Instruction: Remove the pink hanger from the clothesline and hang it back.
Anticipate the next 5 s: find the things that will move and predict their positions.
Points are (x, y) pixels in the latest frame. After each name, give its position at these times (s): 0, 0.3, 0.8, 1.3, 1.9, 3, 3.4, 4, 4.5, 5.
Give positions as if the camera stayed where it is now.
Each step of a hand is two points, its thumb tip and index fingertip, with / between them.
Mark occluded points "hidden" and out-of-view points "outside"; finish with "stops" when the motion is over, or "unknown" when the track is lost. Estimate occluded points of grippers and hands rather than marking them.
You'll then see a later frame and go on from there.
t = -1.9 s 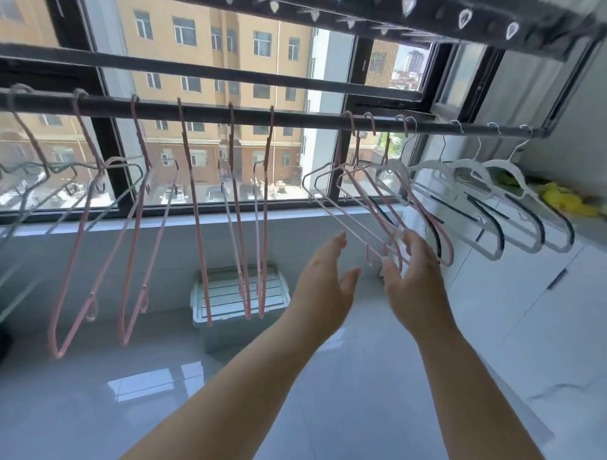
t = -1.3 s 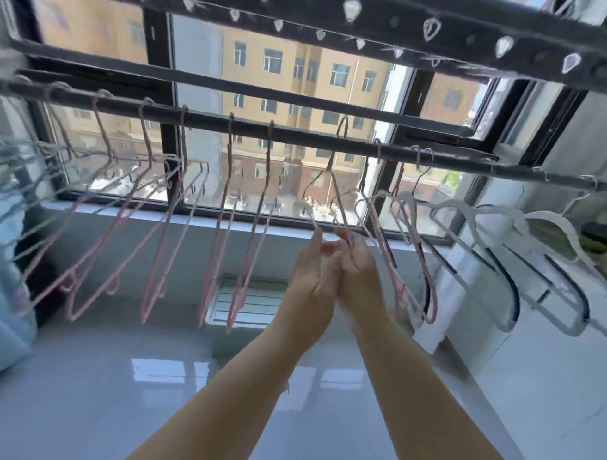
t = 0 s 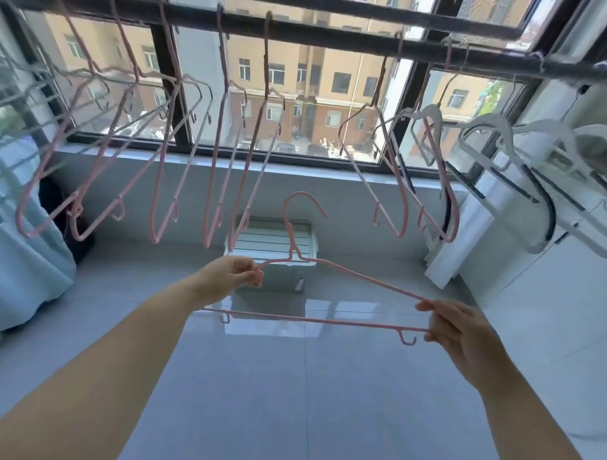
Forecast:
pink wire hanger: (308, 289) (282, 267) (303, 244) (313, 197) (312, 116) (297, 159) stops
pink wire hanger: (377, 166) (377, 166) (377, 166) (377, 166) (377, 166) (389, 111) (369, 199) (346, 282) (305, 264) (334, 241)
left hand: (263, 276)/(262, 283) (252, 273)/(261, 282) (299, 261)/(311, 251) (313, 221)/(319, 196) (315, 147)/(316, 113) (399, 142)/(424, 125) (382, 202)/(385, 203) (287, 260)/(285, 227) (277, 298)/(283, 311) (349, 268)/(354, 274)
right hand: (435, 300)/(415, 309) (392, 302)/(414, 278) (262, 355)/(274, 314) (290, 304)/(282, 299) (300, 204)/(287, 192) (394, 154)/(377, 146) (383, 202)/(362, 208) (496, 324)/(470, 317) (352, 347)/(349, 324) (323, 340)/(323, 306)

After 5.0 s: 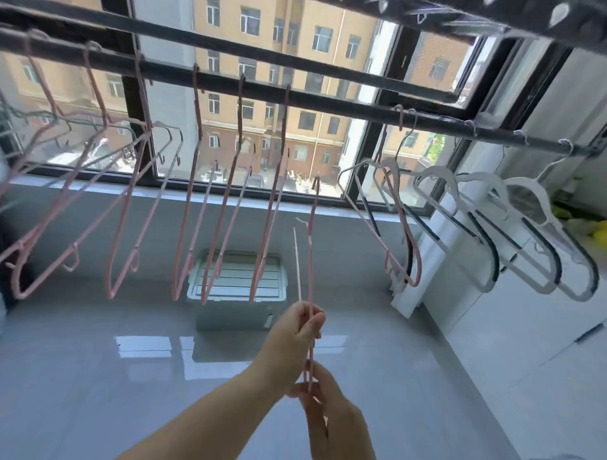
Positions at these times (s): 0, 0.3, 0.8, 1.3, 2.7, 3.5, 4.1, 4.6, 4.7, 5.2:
pink wire hanger: (305, 285) (341, 243) (333, 194) (333, 215) stops
pink wire hanger: (384, 218) (384, 218) (384, 218) (381, 211) (347, 340) (293, 325) (362, 277) (381, 193) (380, 194) (433, 241)
left hand: (321, 313)/(326, 320) (346, 289)/(355, 278) (344, 223)/(351, 219) (344, 246)/(318, 213) (301, 328)/(289, 293) (268, 378)/(284, 365) (353, 341)/(373, 321) (367, 237)/(383, 224) (365, 239)/(379, 226) (418, 236)/(416, 203)
right hand: (297, 392)/(297, 356) (326, 355)/(321, 321) (335, 278)/(324, 250) (400, 267)/(409, 235) (468, 354)/(446, 348) (330, 449)/(320, 430) (352, 412)/(336, 399) (361, 288)/(345, 283) (359, 287)/(344, 284) (436, 271)/(427, 258)

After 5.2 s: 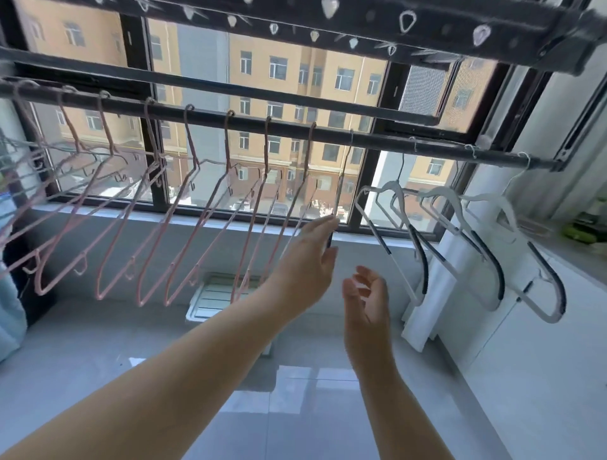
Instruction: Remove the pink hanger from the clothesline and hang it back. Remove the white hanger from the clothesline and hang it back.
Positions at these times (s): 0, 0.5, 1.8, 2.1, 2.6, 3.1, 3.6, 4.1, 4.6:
white hanger with black grips: (336, 209) (352, 224) (355, 232) stops
white hanger with black grips: (396, 232) (396, 232) (396, 210) (394, 295) (410, 381) (376, 334) (428, 255) (409, 234) (405, 237)
left hand: (334, 245)/(336, 213) (351, 261)/(352, 242) (394, 318)/(386, 269) (389, 331)/(363, 295) (359, 362)/(368, 376) (385, 354)/(393, 343) (449, 273)/(448, 257) (435, 233)/(439, 233) (503, 264)/(488, 224)
right hand: (347, 280)/(348, 268) (348, 281)/(338, 257) (436, 219)/(422, 211) (456, 312)/(440, 300) (538, 394)/(528, 380) (418, 439)/(412, 399) (442, 339)/(437, 292) (439, 285)/(423, 253) (480, 283)/(476, 270)

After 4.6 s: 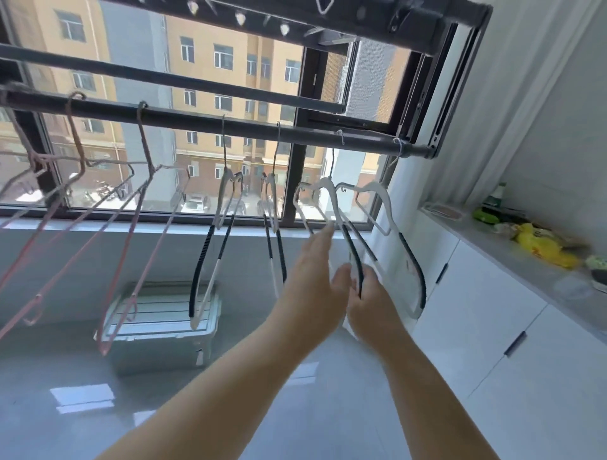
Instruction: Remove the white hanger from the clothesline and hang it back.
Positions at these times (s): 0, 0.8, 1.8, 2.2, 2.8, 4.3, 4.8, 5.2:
white hanger with black grips: (332, 232) (315, 371) (329, 395) (335, 347) (359, 232) (356, 237) stops
left hand: (347, 261)/(336, 217) (275, 372)/(274, 326) (273, 407)/(282, 428) (363, 429)/(385, 428) (401, 325)/(395, 280) (299, 280)/(278, 248) (282, 302)/(284, 271) (281, 305)/(288, 267)
right hand: (343, 282)/(346, 267) (400, 357)/(388, 355) (364, 406)/(352, 396) (334, 363)/(331, 360) (371, 234)/(354, 228) (364, 220)/(372, 198) (268, 263)/(269, 246) (274, 261)/(262, 239)

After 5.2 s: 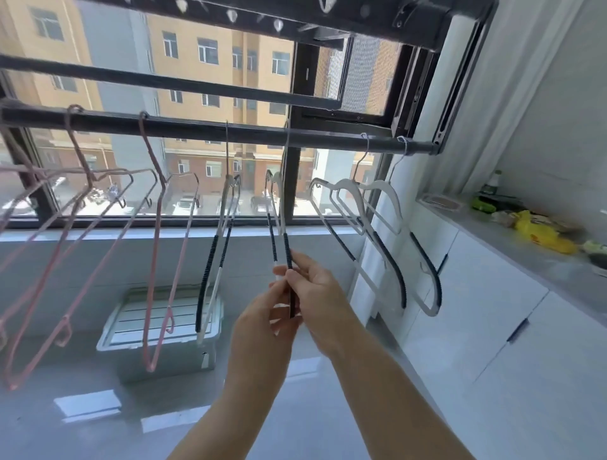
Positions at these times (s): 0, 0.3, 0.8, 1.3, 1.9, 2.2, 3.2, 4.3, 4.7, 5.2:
white hanger with black grips: (218, 247) (218, 247) (218, 247) (218, 247) (218, 247) (218, 247) (218, 247) (242, 241) (278, 240) (275, 240)
white hanger with black grips: (282, 237) (313, 233) (320, 242) (319, 235) (319, 235) (319, 235) (319, 235) (328, 243) stops
white hanger with black grips: (362, 237) (362, 237) (362, 237) (362, 233) (372, 232) (374, 232) (372, 243) stops
left hand: (297, 316)/(302, 277) (331, 306)/(338, 271) (346, 313)/(352, 284) (382, 297)/(371, 252) (389, 268)/(394, 249) (383, 270)/(383, 247) (223, 272)/(213, 232) (259, 317)/(257, 278) (294, 309)/(291, 271) (291, 313)/(288, 276)
right hand: (286, 271)/(274, 250) (321, 259)/(307, 246) (331, 267)/(326, 251) (375, 270)/(377, 251) (386, 252)/(372, 256) (389, 252)/(376, 254) (334, 268)/(324, 243) (248, 274)/(241, 257) (282, 267)/(280, 246) (280, 270)/(281, 249)

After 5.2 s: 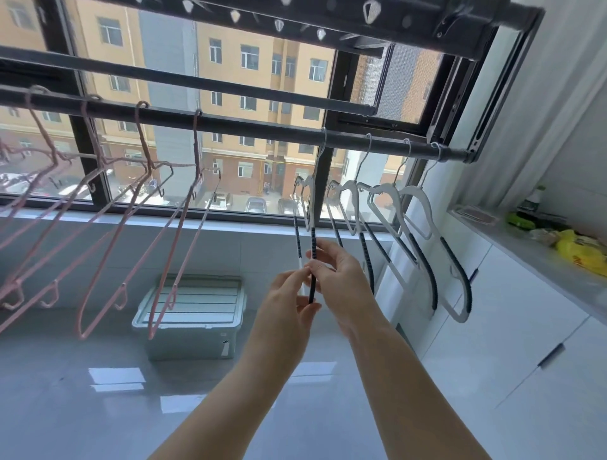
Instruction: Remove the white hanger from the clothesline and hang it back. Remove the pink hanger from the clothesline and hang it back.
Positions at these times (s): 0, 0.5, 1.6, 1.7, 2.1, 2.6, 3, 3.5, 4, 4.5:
pink wire hanger: (123, 237) (123, 237) (123, 237) (123, 237) (123, 237) (123, 237) (120, 223) (126, 223) (156, 220) (139, 221)
pink wire hanger: (182, 242) (182, 242) (235, 222) (241, 225) (251, 231) (250, 238) stops
left hand: (317, 298)/(317, 264) (207, 267)/(188, 227) (229, 311)/(213, 252) (234, 313)/(216, 255) (246, 317)/(229, 264) (183, 330)/(158, 270) (76, 331)/(79, 301) (102, 321)/(107, 321) (144, 319)/(149, 324) (33, 295)/(17, 247)
right hand: (310, 258)/(312, 239) (236, 260)/(250, 223) (217, 276)/(221, 248) (222, 277)/(224, 250) (236, 285)/(234, 258) (192, 295)/(230, 238) (78, 285)/(111, 260) (101, 277)/(111, 250) (148, 276)/(151, 251) (112, 277)/(136, 240)

